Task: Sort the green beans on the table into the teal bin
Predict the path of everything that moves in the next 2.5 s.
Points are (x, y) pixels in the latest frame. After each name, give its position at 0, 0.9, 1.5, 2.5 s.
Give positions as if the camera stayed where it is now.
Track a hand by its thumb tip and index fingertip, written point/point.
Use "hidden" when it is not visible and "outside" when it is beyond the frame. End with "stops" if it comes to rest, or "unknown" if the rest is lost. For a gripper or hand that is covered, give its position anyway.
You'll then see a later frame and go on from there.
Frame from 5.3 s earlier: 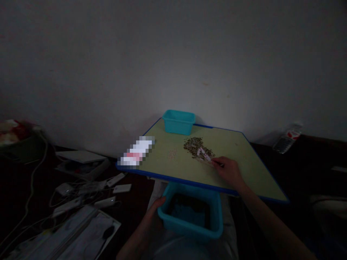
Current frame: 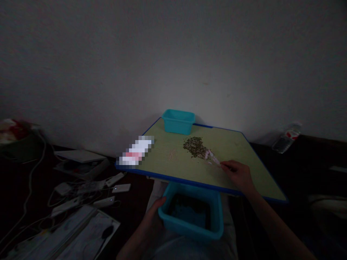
small clear plastic scraper with white label: (213, 157) (213, 159) (220, 159) (222, 168)
teal plastic bin with dark beans inside: (191, 212) (191, 212) (188, 209) (186, 206)
right hand: (224, 166)/(220, 165) (225, 167)/(221, 167) (232, 165)/(229, 164) (231, 169)/(229, 171)

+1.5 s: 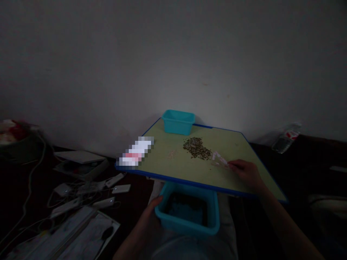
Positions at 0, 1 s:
small clear plastic scraper with white label: (220, 160) (221, 168)
right hand: (232, 165)/(228, 164) (230, 169)/(228, 171)

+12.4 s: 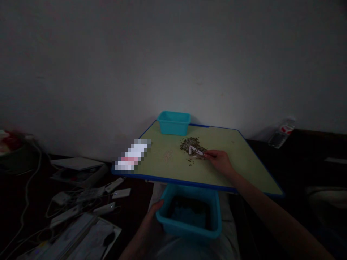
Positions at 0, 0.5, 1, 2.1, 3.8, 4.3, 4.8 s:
small clear plastic scraper with white label: (196, 152) (192, 153) (191, 161) (191, 171) (201, 152) (202, 153) (207, 153)
right hand: (205, 155)/(203, 153) (202, 157)/(200, 155) (202, 163)/(198, 162) (203, 177)/(200, 177) (210, 156)/(208, 154) (211, 156)/(209, 154) (217, 155)/(215, 153)

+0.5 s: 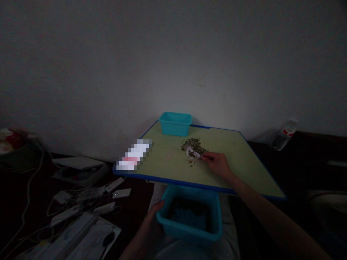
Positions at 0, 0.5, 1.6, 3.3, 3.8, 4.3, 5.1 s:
small clear plastic scraper with white label: (194, 154) (192, 162) (192, 173) (202, 153) (203, 154) (208, 155) (208, 153)
right hand: (203, 158)/(201, 156) (203, 164)/(199, 163) (204, 178)/(201, 178) (211, 158)/(209, 155) (212, 158)/(210, 155) (218, 156)/(216, 155) (218, 155)/(215, 154)

